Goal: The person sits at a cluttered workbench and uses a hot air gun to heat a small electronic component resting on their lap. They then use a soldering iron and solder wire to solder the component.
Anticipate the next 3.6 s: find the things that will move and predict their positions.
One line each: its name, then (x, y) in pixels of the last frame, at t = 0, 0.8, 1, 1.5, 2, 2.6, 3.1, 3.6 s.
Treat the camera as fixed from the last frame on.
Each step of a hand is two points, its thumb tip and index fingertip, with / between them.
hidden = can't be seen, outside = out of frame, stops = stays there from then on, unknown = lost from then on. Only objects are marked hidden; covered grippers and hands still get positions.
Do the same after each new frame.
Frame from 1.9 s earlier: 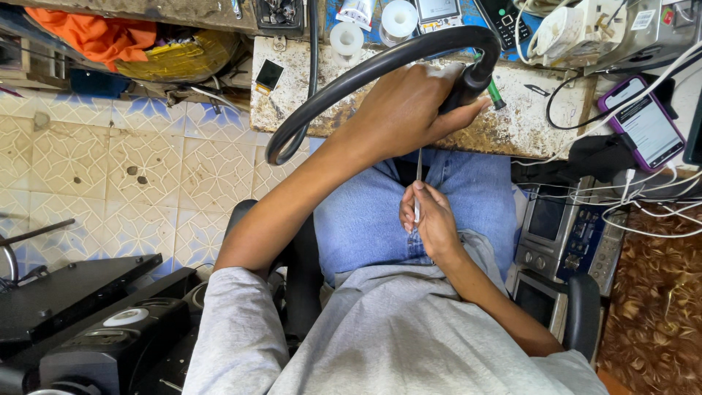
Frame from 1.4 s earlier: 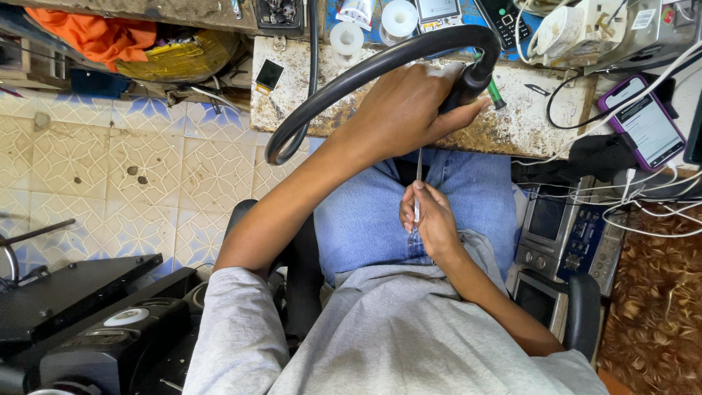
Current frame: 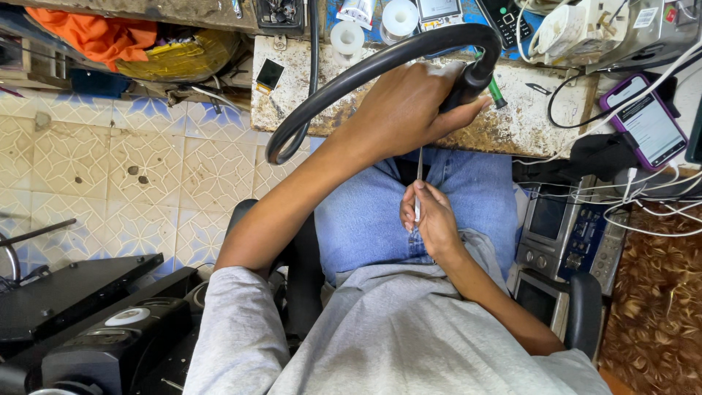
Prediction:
black hot air gun with hose: (469, 84) (470, 85) (470, 85) (469, 83) (468, 84) (465, 79) (445, 74) (340, 78)
metal tweezers: (419, 185) (419, 185) (420, 184) (420, 184) (421, 183) (424, 182) (431, 179) (440, 164)
left hand: (485, 106)/(450, 92) (486, 107)/(448, 94) (486, 106)/(450, 93) (483, 105)/(450, 89) (484, 106)/(449, 89) (484, 99)/(442, 94) (470, 85)/(435, 101) (297, 81)/(327, 53)
right hand: (416, 182)/(407, 201) (415, 181)/(408, 201) (415, 181)/(408, 200) (415, 181)/(408, 200) (415, 181)/(408, 200) (420, 181)/(412, 200) (426, 180)/(417, 199) (437, 163)/(424, 179)

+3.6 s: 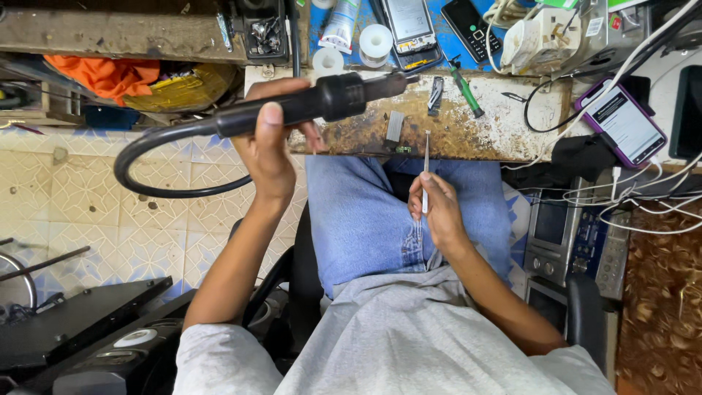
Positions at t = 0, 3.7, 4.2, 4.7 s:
black hot air gun with hose: (313, 102) hidden (205, 68) (205, 68)
metal tweezers: (426, 176) (480, 124) (484, 127) (488, 129)
tiny silver connector: (427, 133) (415, 119) stops
right hand: (422, 174)/(411, 191) (494, 120)/(490, 117) stops

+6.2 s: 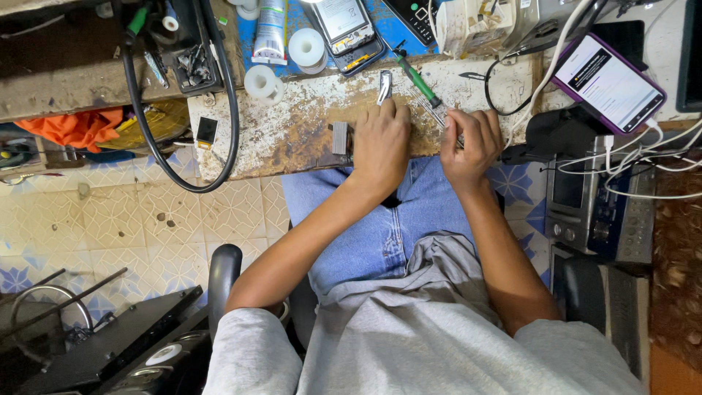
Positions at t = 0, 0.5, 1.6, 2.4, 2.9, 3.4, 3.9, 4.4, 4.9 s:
metal tweezers: (444, 126) (444, 124) (444, 125) (437, 120) (433, 107) stops
left hand: (401, 125)/(401, 118) (397, 129)/(398, 119) (407, 133)/(411, 125) (420, 172)/(426, 168) (386, 218)/(392, 214) (372, 225)/(376, 220) (368, 227)/(377, 224) (368, 232)/(378, 230) (370, 232)/(380, 230)
right hand: (448, 116)/(447, 109) (449, 115)/(448, 109) (448, 116)/(445, 109) (437, 117)/(436, 111) (425, 111)/(428, 109) (280, 120)/(287, 116) (186, 68)/(199, 53) (190, 61)/(186, 59) (193, 54)/(186, 58)

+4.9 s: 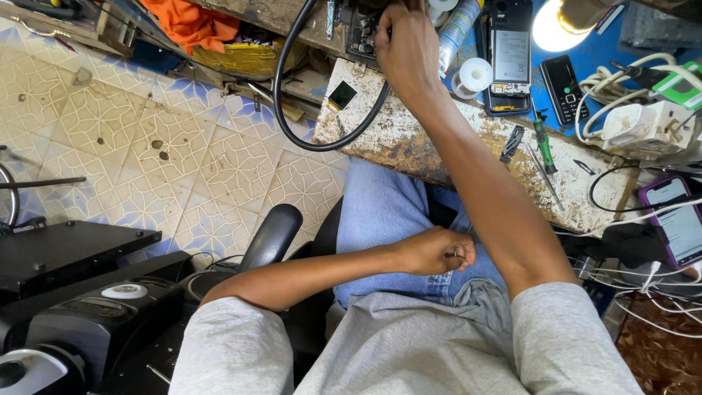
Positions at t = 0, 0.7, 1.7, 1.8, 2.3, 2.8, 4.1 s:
small dark electronic component: hidden (446, 130) (498, 226) (495, 227) (490, 225) (486, 224) (484, 224)
left hand: (456, 262)/(470, 264) (464, 256)/(472, 257) (480, 220)/(485, 215) (479, 218)/(485, 213) (477, 218)/(484, 214) (475, 217)/(483, 213) (477, 218)/(478, 218)
right hand: (393, 33)/(386, 34) (460, 126)/(435, 121) (504, 235)/(510, 234) (501, 234)/(506, 233) (495, 228)/(499, 227) (493, 227)/(496, 226) (488, 228)/(492, 227)

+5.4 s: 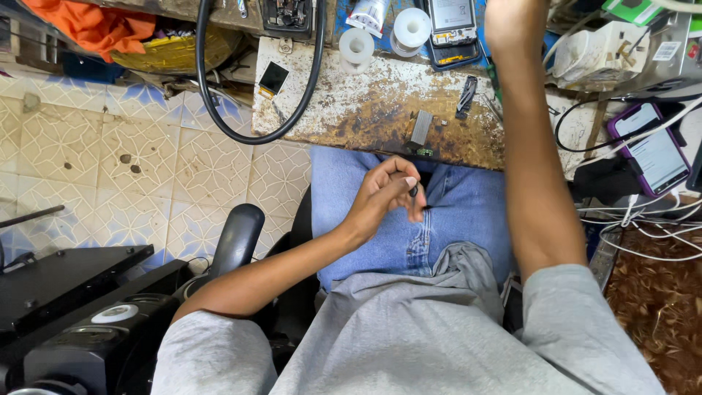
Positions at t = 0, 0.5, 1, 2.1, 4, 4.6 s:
green-lidded tub with red label: hidden hidden (478, 20) (513, 127) (569, 121) (569, 121)
small dark electronic component: (414, 190) hidden hidden (400, 178) (356, 111) (355, 114)
left hand: (416, 179)/(416, 181) (411, 175)/(423, 183) (419, 181)/(424, 194) (400, 186)/(421, 176) (353, 116)/(351, 103) (339, 116)/(352, 95)

